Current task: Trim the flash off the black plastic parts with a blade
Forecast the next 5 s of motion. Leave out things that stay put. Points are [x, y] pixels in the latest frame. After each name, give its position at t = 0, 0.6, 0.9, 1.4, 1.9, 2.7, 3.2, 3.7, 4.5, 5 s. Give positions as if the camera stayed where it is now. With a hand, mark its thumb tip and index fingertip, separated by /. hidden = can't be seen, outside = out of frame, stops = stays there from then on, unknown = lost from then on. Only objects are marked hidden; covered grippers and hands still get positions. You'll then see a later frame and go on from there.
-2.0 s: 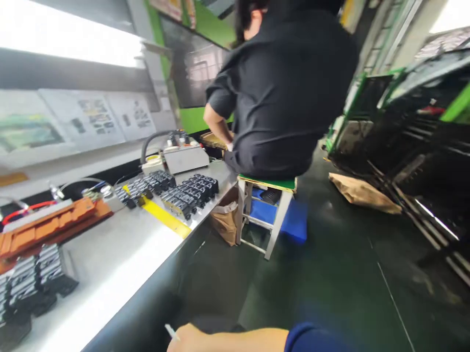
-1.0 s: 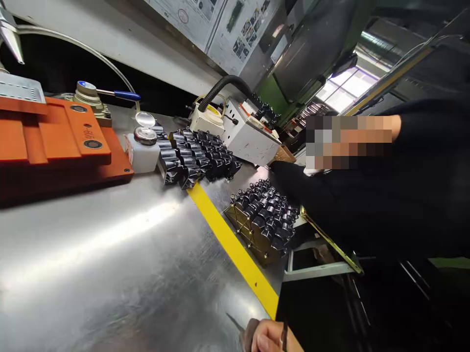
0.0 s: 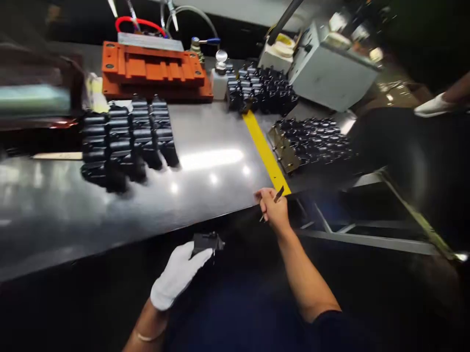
slim metal trimming blade: [273, 202] [227, 266] [228, 271] [209, 270] [212, 270] [203, 293] [224, 256] [225, 281] [225, 138] [221, 169]
black ribbed plastic part: hidden [185, 270] [188, 271] [166, 277] [166, 279] [173, 292] [174, 301] [188, 277] [179, 135] [179, 135]
black ribbed plastic part: [283, 150] [283, 150] [283, 150] [283, 150] [283, 150] [283, 150] [283, 150] [283, 150] [283, 150] [244, 189]
right hand: [262, 188]/[257, 197] [206, 286]/[194, 267] [204, 291]/[194, 272] [186, 295]/[175, 269] [189, 294]/[182, 270] [202, 299]/[192, 296] [222, 264]/[214, 259] [214, 307]/[206, 273] [218, 144]/[222, 129] unknown

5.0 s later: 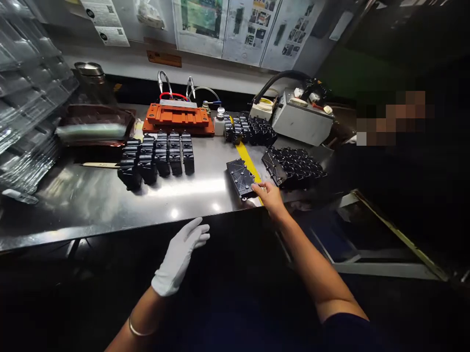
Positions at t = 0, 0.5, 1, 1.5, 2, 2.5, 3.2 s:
slim metal trimming blade: [214, 176] [210, 199] [219, 203] [218, 198] [220, 206] [222, 213] [223, 215]
black ribbed plastic part: [231, 195] [187, 230] stops
left hand: [201, 225]/[200, 218] [183, 235]/[178, 220] [180, 239]/[176, 224] stops

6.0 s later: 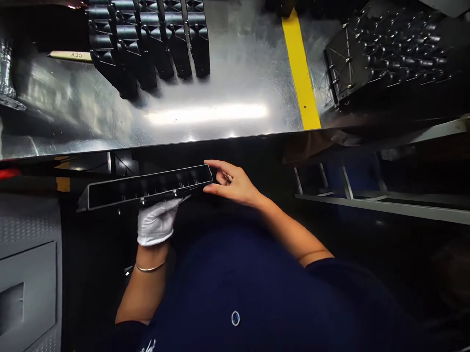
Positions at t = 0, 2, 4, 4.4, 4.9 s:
slim metal trimming blade: [225, 178] [217, 183] [228, 151] [241, 164] [232, 159]
black ribbed plastic part: [147, 188] [68, 189] [182, 216] [184, 225] [197, 211]
left hand: [180, 194]/[171, 184] [135, 182]/[115, 175] [183, 214]/[193, 197] [185, 225]/[202, 205] [198, 209]/[206, 195]
right hand: [202, 186]/[202, 168] [212, 183]/[211, 184] [218, 151]/[216, 154] [226, 182]/[224, 176] [216, 159]/[212, 164]

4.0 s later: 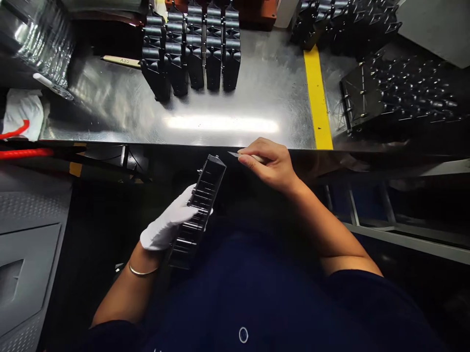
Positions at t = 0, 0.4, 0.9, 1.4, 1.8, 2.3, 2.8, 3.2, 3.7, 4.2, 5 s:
slim metal trimming blade: [248, 157] [259, 170] [251, 165] [256, 178] [262, 173] [265, 186] [263, 189] [267, 186] [260, 203] [254, 189] [247, 190]
black ribbed plastic part: [198, 211] [198, 221] [210, 210] [211, 208] [215, 186] [219, 197] [216, 196] [212, 199] [220, 211] [216, 207] [213, 203]
left hand: [202, 209]/[209, 195] [201, 221]/[215, 205] [213, 207]/[219, 197] [218, 207]/[221, 189] [221, 199]/[207, 184] [222, 213]/[213, 197] [222, 206]/[207, 189] [212, 209]/[209, 189] [217, 217]/[216, 202] [215, 213]/[213, 200] [213, 207]/[217, 198]
right hand: [239, 156]/[236, 159] [244, 185]/[240, 180] [236, 163]/[231, 167] [232, 175]/[239, 185] [239, 185]/[245, 177] [239, 212]/[259, 195] [243, 203]/[256, 198] [246, 188]/[254, 197] [245, 214]/[274, 211] [236, 227]/[252, 202] [233, 221]/[246, 195]

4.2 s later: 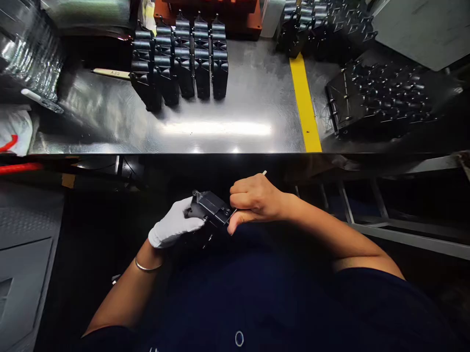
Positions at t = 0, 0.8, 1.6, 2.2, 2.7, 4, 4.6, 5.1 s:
slim metal trimming blade: [245, 197] [238, 198] [246, 202] [230, 196] [232, 190] [236, 220] [234, 208] [237, 204]
black ribbed plastic part: [209, 215] [206, 211] [209, 211] [194, 194] [195, 200] [193, 206] [193, 201] [197, 206]
left hand: [208, 221]/[207, 207] [205, 216]/[210, 205] [205, 218]/[205, 204] [191, 191]/[194, 183] [192, 199]/[195, 187] [197, 216]/[202, 198] [196, 204]/[198, 200] [195, 206]/[198, 201]
right hand: [227, 235]/[243, 209] [224, 229]/[237, 202] [231, 232]/[251, 213] [217, 193]/[218, 191] [224, 188]/[217, 185] [224, 252]/[242, 230] [221, 224]/[239, 213] [228, 218]/[240, 211]

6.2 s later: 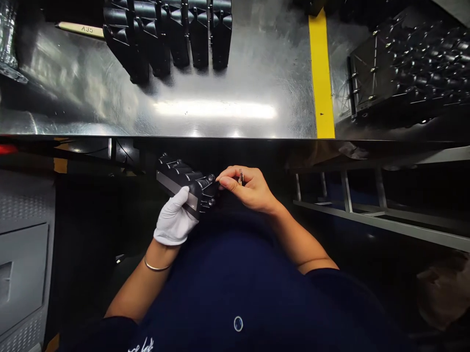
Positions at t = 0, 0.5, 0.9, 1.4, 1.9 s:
slim metal trimming blade: [236, 179] [220, 177] [225, 208] [227, 193] [249, 179]
black ribbed plastic part: [187, 184] [167, 186] [184, 193] [190, 193] [200, 199]
left hand: [191, 185]/[189, 174] [174, 192]/[166, 187] [191, 200]/[188, 189] [193, 191]/[195, 181] [193, 191]/[196, 183]
right hand: [220, 180]/[218, 185] [216, 185]/[215, 187] [207, 222]/[229, 209] [213, 203]/[232, 198] [222, 189]/[234, 191]

